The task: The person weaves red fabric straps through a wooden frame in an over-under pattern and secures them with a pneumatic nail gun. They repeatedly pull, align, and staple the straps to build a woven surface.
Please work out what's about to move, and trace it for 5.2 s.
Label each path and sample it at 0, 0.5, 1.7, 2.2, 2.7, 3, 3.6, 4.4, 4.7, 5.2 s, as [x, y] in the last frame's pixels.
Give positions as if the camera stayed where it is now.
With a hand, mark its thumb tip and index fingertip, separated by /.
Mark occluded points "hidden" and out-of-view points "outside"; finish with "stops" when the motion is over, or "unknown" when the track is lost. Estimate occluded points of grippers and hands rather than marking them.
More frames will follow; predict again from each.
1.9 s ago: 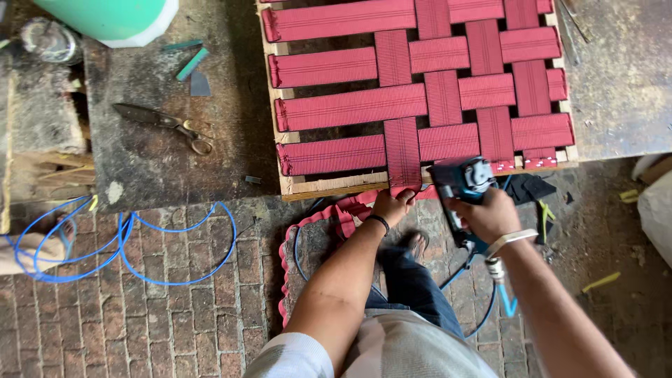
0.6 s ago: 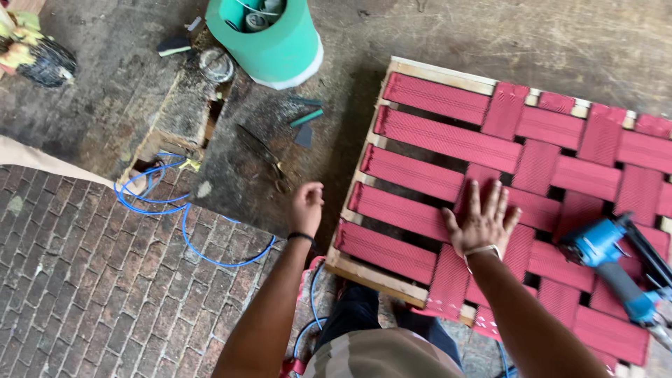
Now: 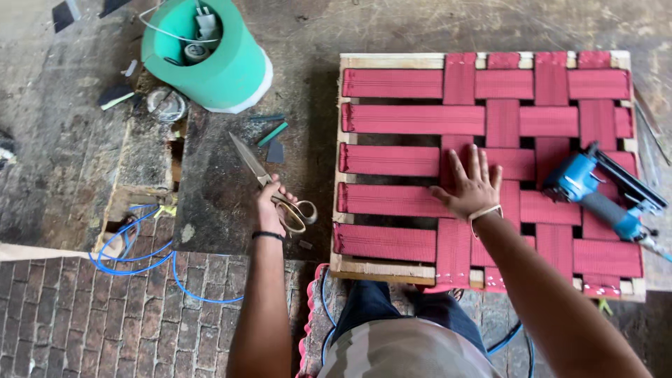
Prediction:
large brass-handled scissors: [271, 187] [500, 297] [550, 284] [538, 284] [548, 273] [544, 262] [497, 266] [386, 287] [275, 194] [297, 177]
long loose red webbing strap: [312, 299] [312, 299] [371, 284] [373, 283] [375, 286] [376, 284] [382, 291] [294, 244] [255, 200] [272, 190]
left hand: [277, 186]/[277, 184] [491, 268]/[489, 270] [467, 276]/[461, 275] [469, 276]/[449, 267] [433, 268]/[413, 264] [437, 261]/[431, 260] [440, 269]/[437, 274] [188, 187]/[201, 194] [64, 20]/[101, 30] [184, 30]/[196, 29]
right hand: [430, 188]/[452, 149] [508, 335]/[476, 323] [567, 293]/[585, 284] [556, 298]/[573, 289] [576, 290]/[584, 285] [566, 281]/[579, 274] [516, 281]/[523, 276] [422, 303]/[418, 277] [286, 216]/[303, 198] [313, 196]/[329, 191]

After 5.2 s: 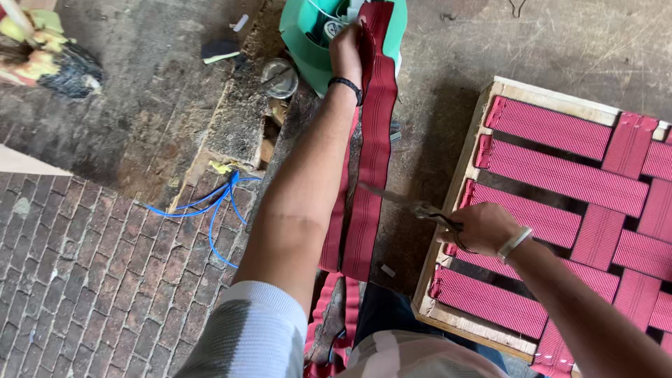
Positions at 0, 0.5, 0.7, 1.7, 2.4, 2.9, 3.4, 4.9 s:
large brass-handled scissors: [420, 210] [377, 187] [412, 203] stops
long loose red webbing strap: [365, 200] [360, 216] [374, 217] [459, 284] stops
left hand: [354, 20]/[365, 22] [401, 71]/[390, 89] [422, 132]/[411, 118] [555, 357]/[554, 347] [550, 330]/[560, 329] [544, 309]/[550, 308] [581, 362]/[587, 351] [565, 324]/[564, 319]
right hand: [438, 238]/[448, 235] [395, 207]/[387, 189] [500, 232]/[501, 220] outside outside outside outside outside

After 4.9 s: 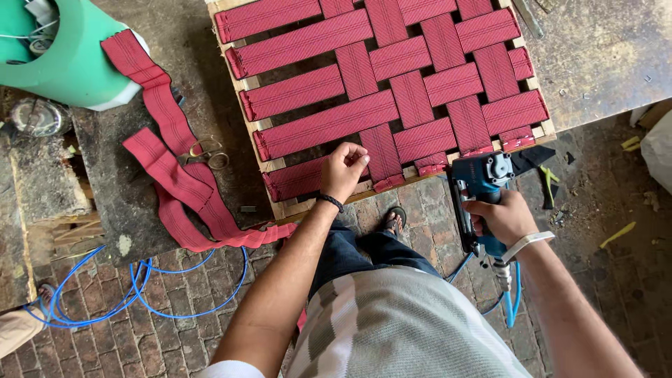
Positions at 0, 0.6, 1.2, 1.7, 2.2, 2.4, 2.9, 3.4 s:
blue pneumatic staple gun: [481, 200] [433, 208] [487, 157] [512, 172] [620, 253] [634, 243] [534, 142] [416, 59]
left hand: [368, 157]/[365, 154] [368, 158]/[365, 155] [368, 163]/[365, 160] [465, 209]/[460, 169] [594, 267]/[593, 207] [644, 260]/[639, 212] [476, 137]/[490, 169] [216, 201]/[212, 195]
right hand: [466, 208]/[471, 213] [423, 222]/[436, 229] [469, 173]/[474, 162] [508, 191]/[489, 164] [612, 272]/[599, 232] [604, 266]/[592, 251] [549, 151]/[524, 153] [404, 90]/[401, 51]

